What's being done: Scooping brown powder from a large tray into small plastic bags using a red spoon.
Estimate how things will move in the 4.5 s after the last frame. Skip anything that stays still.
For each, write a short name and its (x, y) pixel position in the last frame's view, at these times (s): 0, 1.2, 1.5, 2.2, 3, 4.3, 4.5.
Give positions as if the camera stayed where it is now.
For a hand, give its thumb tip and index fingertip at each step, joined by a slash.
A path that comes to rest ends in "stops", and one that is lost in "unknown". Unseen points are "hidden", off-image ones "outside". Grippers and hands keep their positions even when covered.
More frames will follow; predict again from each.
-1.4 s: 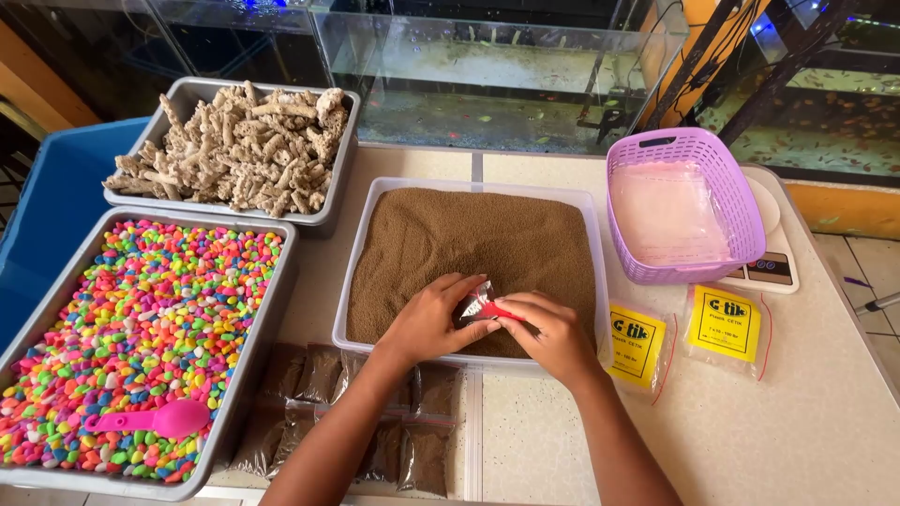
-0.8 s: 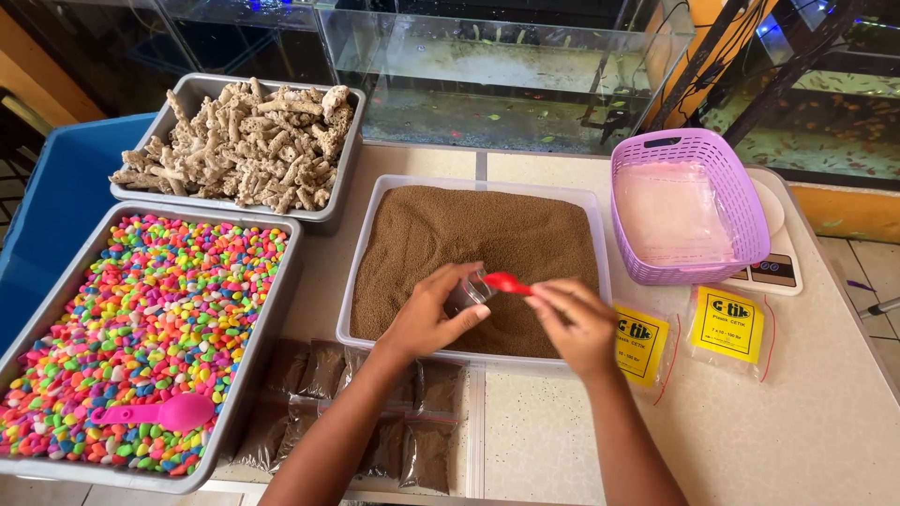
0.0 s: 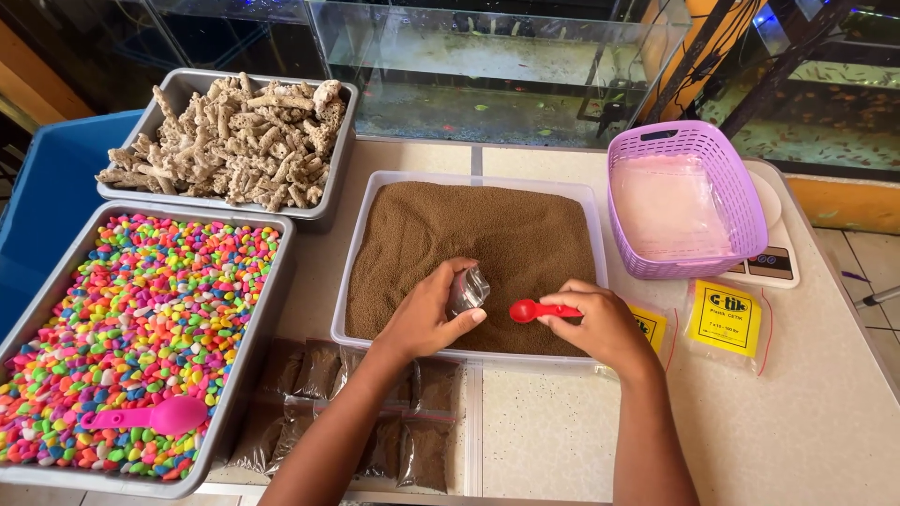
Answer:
red plastic spoon: (543, 311) (499, 324) (505, 312) (509, 306) (545, 283) (543, 310) (541, 305)
small clear plastic bag: (468, 291) (424, 305) (446, 308) (456, 314) (425, 287) (440, 301) (439, 300)
left hand: (482, 315)/(473, 265) (443, 341)/(437, 274) (463, 340)/(457, 279) (474, 346)/(468, 281) (440, 307)/(436, 253) (458, 330)/(450, 270) (459, 327)/(446, 268)
right hand: (550, 320)/(540, 304) (501, 332)/(492, 319) (512, 319)/(505, 300) (511, 316)/(514, 299) (554, 293)/(568, 276) (559, 297)/(561, 276) (565, 294)/(567, 273)

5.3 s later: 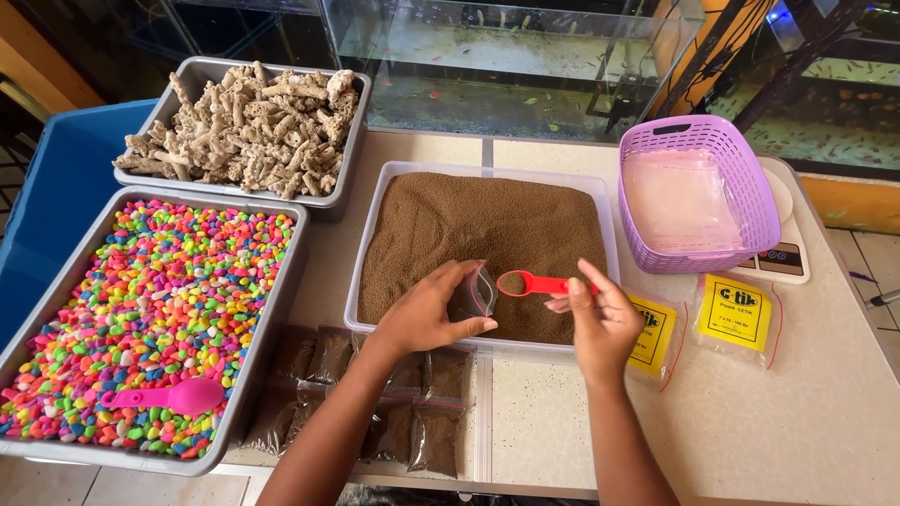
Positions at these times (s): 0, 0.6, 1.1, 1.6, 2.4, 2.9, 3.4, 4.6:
red plastic spoon: (541, 284) (493, 307) (553, 280) (551, 288) (537, 300) (543, 288) (548, 282) (567, 278)
small clear plastic bag: (477, 292) (473, 299) (458, 285) (425, 268) (449, 277) (454, 286) (463, 294) (457, 287)
left hand: (492, 326)/(482, 263) (490, 331)/(486, 270) (470, 307)/(469, 256) (431, 277)/(433, 242) (466, 307)/(451, 254) (470, 316)/(461, 262) (477, 325)/(474, 270) (468, 303)/(471, 264)
right hand: (575, 284)/(581, 262) (511, 316)/(508, 293) (587, 288)/(595, 265) (567, 280)/(575, 267) (557, 286)/(555, 277) (576, 278)/(574, 271) (590, 281)/(589, 267) (602, 285)/(609, 269)

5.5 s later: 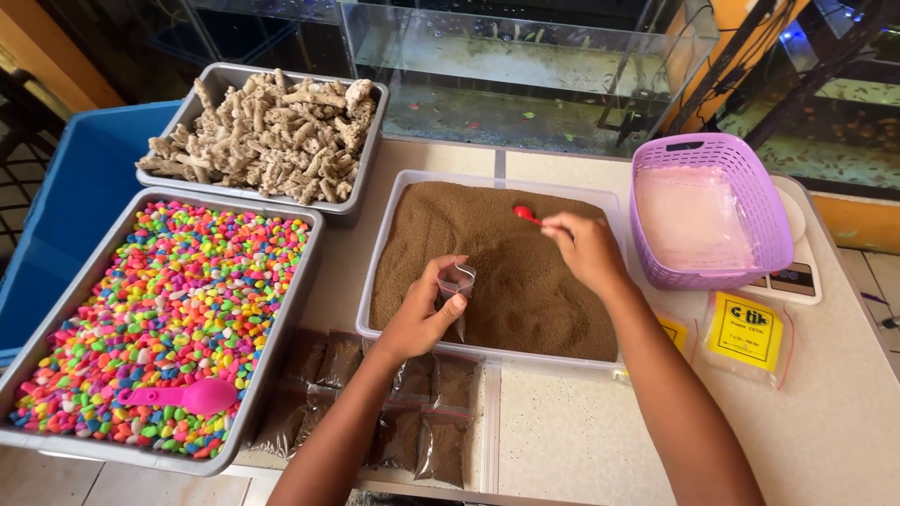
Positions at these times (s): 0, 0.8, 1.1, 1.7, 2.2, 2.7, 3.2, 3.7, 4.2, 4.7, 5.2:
red plastic spoon: (536, 219) (470, 211) (506, 270) (515, 266) (575, 266) (553, 307) (552, 310) (558, 301) (567, 297) (563, 298) (503, 313)
small clear plastic bag: (454, 287) (455, 283) (455, 283) (455, 281) (461, 280) (482, 293) (479, 293) (481, 298) stops
left hand: (463, 296)/(464, 260) (464, 296)/(465, 260) (462, 293)/(463, 256) (466, 294)/(465, 254) (475, 298)/(470, 253) (499, 319)/(487, 271) (496, 317)/(483, 269) (497, 321)/(485, 272) (495, 324)/(483, 270) (494, 328)/(485, 273) (495, 331)/(483, 277)
right hand: (554, 229)/(544, 224) (489, 214)/(477, 211) (524, 261)/(512, 264) (541, 274)/(525, 273) (605, 272)/(607, 259) (571, 304)/(572, 288) (573, 303)/(573, 291) (590, 297)/(590, 286) (607, 298)/(606, 287) (608, 299)/(605, 287) (526, 328)/(530, 311)

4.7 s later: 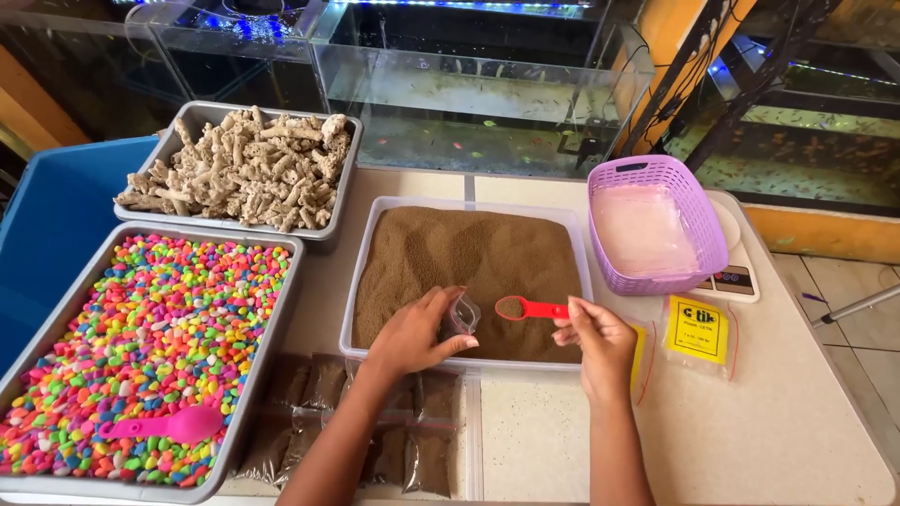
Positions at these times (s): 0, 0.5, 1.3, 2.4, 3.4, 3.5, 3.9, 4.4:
red plastic spoon: (536, 309) (481, 326) (482, 324) (528, 314) stops
right hand: (576, 307)/(572, 297) (503, 339)/(506, 323) (515, 347)/(510, 330) (540, 328)/(542, 309) (538, 324)/(544, 310) (538, 324)/(543, 309) (545, 324)/(548, 308) (546, 326)/(549, 307)

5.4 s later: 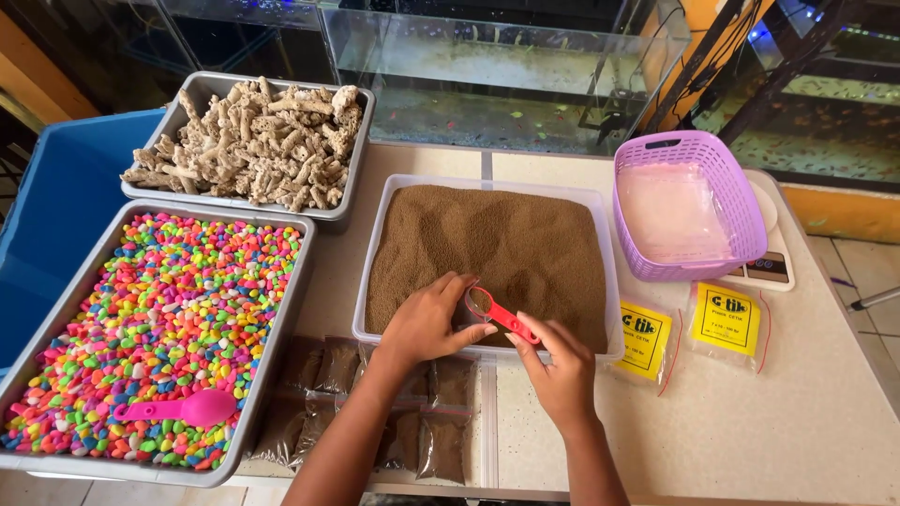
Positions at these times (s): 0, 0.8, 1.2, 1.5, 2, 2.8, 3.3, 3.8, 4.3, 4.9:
red plastic spoon: (502, 315) (529, 298) (565, 296) (546, 310) (546, 309) (546, 304) (498, 313) (486, 311) (533, 298) (545, 305)
right hand: (515, 337)/(520, 314) (549, 322)/(556, 300) (577, 314)/(580, 296) (558, 326)/(558, 306) (556, 325)/(563, 308) (561, 322)/(566, 304) (511, 335)/(518, 312) (508, 335)/(506, 319) (549, 324)/(562, 301) (561, 325)/(561, 303)

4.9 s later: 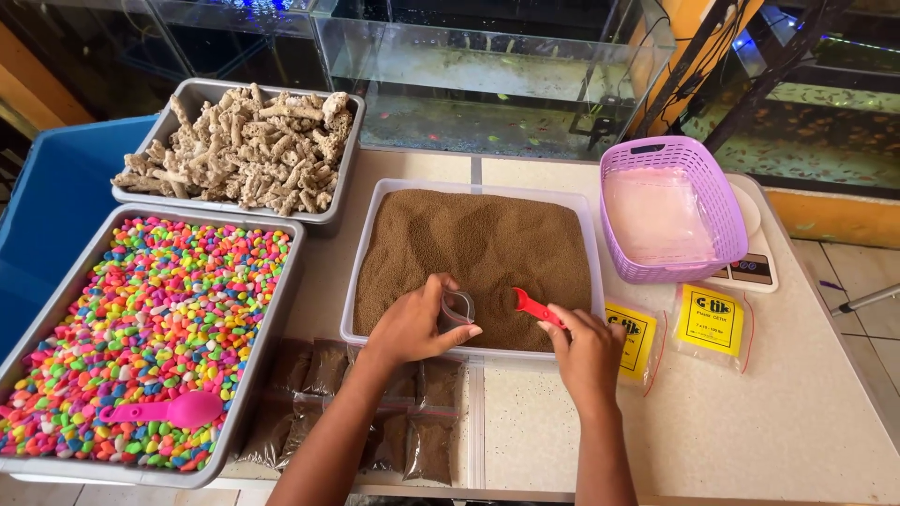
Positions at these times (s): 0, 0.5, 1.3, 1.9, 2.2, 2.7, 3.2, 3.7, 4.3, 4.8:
red plastic spoon: (533, 306) (529, 314) (528, 312) (528, 304) (495, 307) (483, 308) (470, 307) (539, 283) (529, 296) (540, 288)
left hand: (474, 332)/(452, 290) (474, 334)/(452, 278) (474, 325)/(445, 264) (475, 325)/(443, 251) (479, 326)/(460, 257) (478, 324)/(452, 261) (478, 323)/(446, 287) (470, 321)/(448, 290) (473, 324)/(445, 298) (474, 324)/(445, 298)
right hand: (549, 326)/(548, 305) (539, 327)/(542, 310) (540, 327)/(545, 314) (541, 326)/(549, 305) (510, 330)/(517, 306) (498, 329)/(503, 307) (492, 328)/(491, 314) (550, 304)/(558, 285) (541, 310)/(541, 294) (550, 302)/(559, 290)

